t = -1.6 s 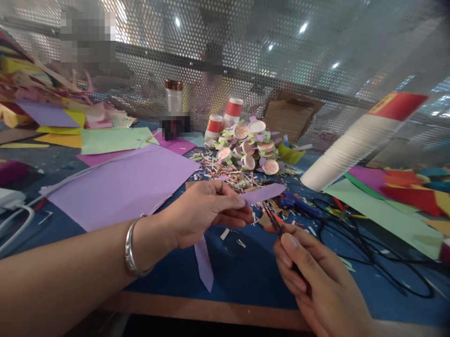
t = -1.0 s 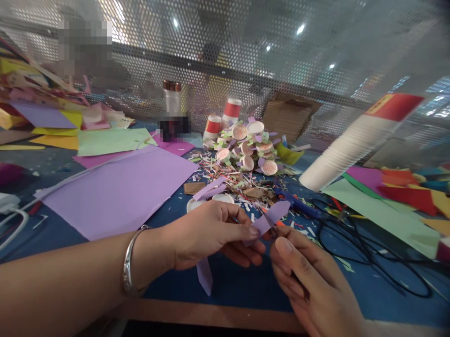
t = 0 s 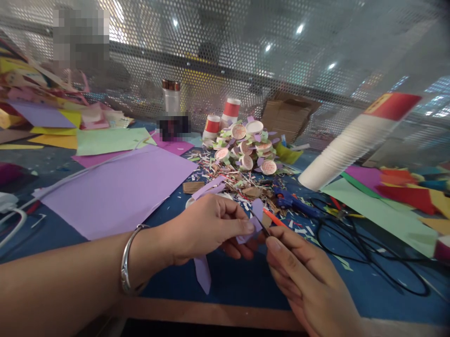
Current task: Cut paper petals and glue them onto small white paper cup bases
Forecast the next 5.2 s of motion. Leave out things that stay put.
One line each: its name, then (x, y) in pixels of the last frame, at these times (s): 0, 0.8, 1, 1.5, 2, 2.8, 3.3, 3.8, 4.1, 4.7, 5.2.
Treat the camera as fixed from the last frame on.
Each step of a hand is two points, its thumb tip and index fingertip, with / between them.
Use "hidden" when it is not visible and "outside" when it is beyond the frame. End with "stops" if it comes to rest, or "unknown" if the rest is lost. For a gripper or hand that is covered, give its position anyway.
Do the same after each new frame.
small dark thread snips: (270, 237) (278, 233) (277, 236) (275, 242) (274, 249) (270, 246) (272, 244) (273, 247) (256, 262) (269, 255) (269, 257)
pointed purple paper strip: (250, 230) (240, 228) (240, 228) (240, 228) (240, 228) hidden hidden hidden hidden hidden hidden
pointed purple paper strip: (202, 271) (202, 271) (202, 271) (204, 270) (250, 201) (260, 225) (240, 229) (232, 231) stops
right hand: (266, 235)/(261, 244) (281, 242)/(273, 241) (279, 242)/(271, 240) (274, 246)/(266, 237) (272, 250)/(264, 241) (270, 249)/(259, 242) (266, 243)/(257, 243) (267, 252)/(259, 246) (252, 268)/(241, 256) (270, 261)/(259, 249) (282, 241)/(274, 234)

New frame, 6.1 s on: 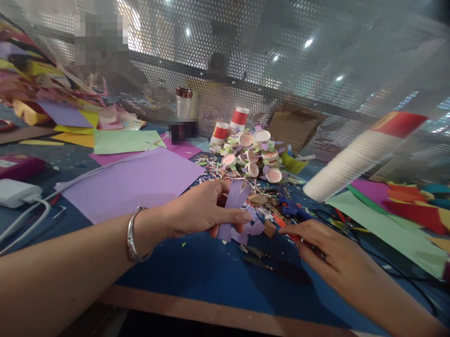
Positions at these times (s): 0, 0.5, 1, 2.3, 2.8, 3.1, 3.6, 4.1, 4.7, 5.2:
small dark thread snips: (274, 264) (274, 264) (273, 265) (261, 189) (268, 192) (267, 195) (261, 191) (261, 191) (259, 195) (254, 196)
bunch of purple paper strips: (232, 208) (227, 217) (221, 203) (240, 222) (242, 228) (241, 228) (241, 212) (247, 213) (245, 215) (241, 195)
left hand: (259, 218)/(241, 218) (268, 229)/(243, 233) (257, 197)/(237, 210) (260, 224)/(242, 213) (249, 228)/(237, 222) (247, 227)/(237, 225) (251, 199)/(241, 210) (255, 198)/(246, 209) (260, 200)/(248, 212) (249, 193)/(240, 206)
right hand: (295, 239)/(278, 232) (289, 240)/(272, 233) (275, 266)/(271, 260) (247, 198)/(246, 204) (251, 196)/(256, 214) (248, 199)/(250, 212) (260, 191)/(255, 212) (255, 197)/(253, 215) (256, 199)/(252, 209) (256, 197)/(252, 209)

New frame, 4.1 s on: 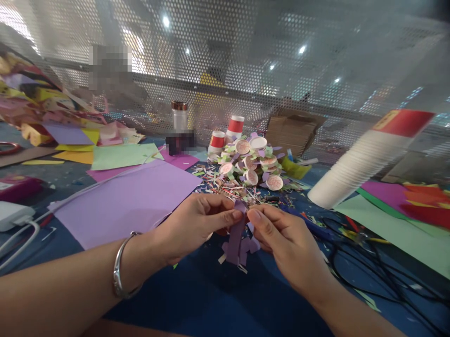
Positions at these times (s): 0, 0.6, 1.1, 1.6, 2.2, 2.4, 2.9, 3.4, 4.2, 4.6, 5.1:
small dark thread snips: (252, 206) (248, 209) (244, 211) (243, 213) (245, 209) (244, 209) (246, 210) (252, 217) (255, 208) (262, 220) (265, 217)
bunch of purple paper strips: (236, 232) (235, 235) (232, 211) (233, 217) (222, 222) (223, 225) (223, 228) (231, 228) (229, 193) (235, 201) (236, 199)
left hand: (249, 212)/(239, 224) (253, 215)/(242, 228) (243, 206)/(235, 221) (241, 216)/(240, 227) (244, 209)/(238, 220) (245, 212)/(242, 222) (251, 216)/(244, 226) (252, 235)/(240, 244) (235, 196)/(237, 208) (234, 205)/(236, 217) (233, 204)/(234, 218)
right hand: (249, 211)/(250, 230) (250, 213)/(247, 224) (251, 211)/(249, 223) (249, 216)/(247, 228) (252, 209)/(250, 225) (252, 211)/(248, 226) (255, 209)/(254, 230) (240, 221)/(244, 227) (248, 212)/(247, 227) (257, 206)/(252, 231) (259, 205)/(252, 228)

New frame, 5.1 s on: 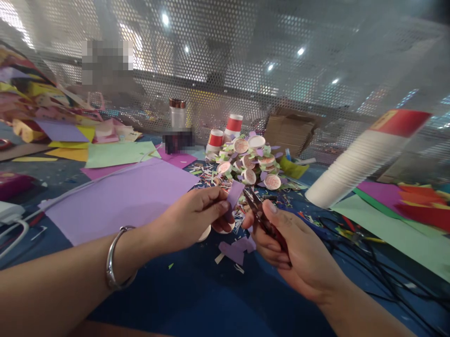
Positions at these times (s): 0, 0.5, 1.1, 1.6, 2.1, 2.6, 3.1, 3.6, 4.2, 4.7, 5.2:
small dark thread snips: (262, 216) (262, 217) (264, 221) (262, 224) (267, 216) (264, 208) (257, 203) (253, 209) (251, 208) (251, 204) (253, 202)
bunch of purple paper strips: (233, 198) (232, 199) (238, 207) (240, 211) (234, 215) (236, 231) (233, 232) (236, 229) (243, 239) (237, 233) (235, 207)
left hand: (230, 203)/(231, 217) (230, 203)/(230, 217) (227, 211)/(226, 225) (221, 215)/(222, 227) (224, 218)/(224, 231) (241, 230)/(231, 248) (245, 226)/(233, 238) (247, 220)/(235, 233) (260, 227)/(238, 242) (258, 223)/(238, 238) (240, 209)/(234, 221)
right hand: (256, 205)/(249, 227) (256, 205)/(249, 228) (260, 203)/(249, 231) (258, 205)/(250, 238) (265, 201)/(258, 233) (248, 213)/(253, 219) (253, 205)/(252, 223) (254, 210)/(249, 230) (249, 213)/(249, 237) (252, 210)/(261, 239) (257, 207)/(264, 239)

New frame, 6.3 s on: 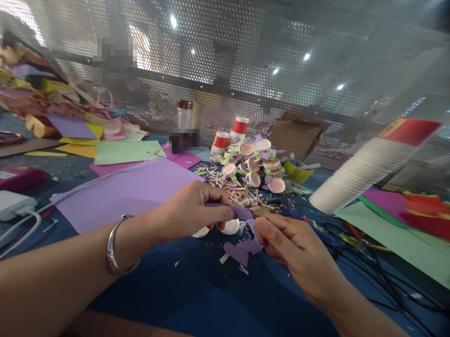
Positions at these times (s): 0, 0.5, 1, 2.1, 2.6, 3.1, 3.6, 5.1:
small dark thread snips: (256, 215) (256, 207) (267, 214) (257, 228) (258, 229) (259, 212) (271, 216) (251, 239)
bunch of purple paper strips: (233, 213) (234, 212) (245, 219) (224, 216) (221, 216) (230, 210) (243, 218) (225, 272)
left hand: (240, 215)/(231, 224) (242, 214)/(231, 225) (252, 225)/(241, 235) (228, 222)/(234, 227) (229, 222)/(234, 228) (239, 214)/(235, 225) (250, 223)/(242, 232) (218, 249)/(227, 238)
right hand: (258, 220)/(266, 249) (260, 210)/(264, 238) (253, 215)/(252, 222) (246, 230)/(253, 242) (245, 232)/(255, 250) (264, 207)/(261, 227) (253, 215)/(253, 221) (230, 246)/(239, 253)

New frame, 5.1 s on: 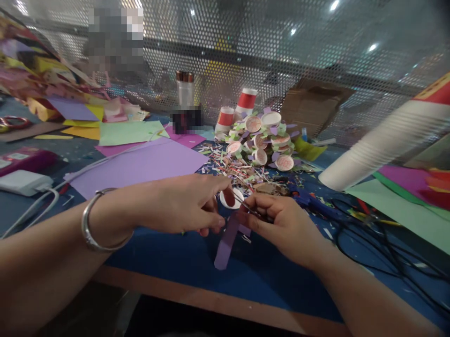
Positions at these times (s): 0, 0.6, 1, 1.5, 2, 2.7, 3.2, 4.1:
small dark thread snips: (255, 212) (249, 212) (255, 212) (284, 186) (291, 188) (286, 196) (280, 198) (264, 209)
bunch of purple paper strips: (228, 240) (220, 241) (224, 244) (236, 215) (242, 204) (231, 201) (229, 201) (230, 237)
left hand: (221, 220)/(230, 211) (228, 225)/(226, 199) (230, 227)/(229, 208) (227, 222)/(224, 205) (236, 211)/(232, 205) (228, 203)/(218, 193) (219, 199)/(214, 193) (241, 228)/(252, 193)
right hand: (233, 218)/(242, 224) (230, 214)/(236, 225) (235, 211)/(241, 224) (267, 186)/(263, 195) (270, 188)/(268, 195) (265, 192)/(262, 199) (259, 195)/(258, 204) (244, 206)/(244, 215)

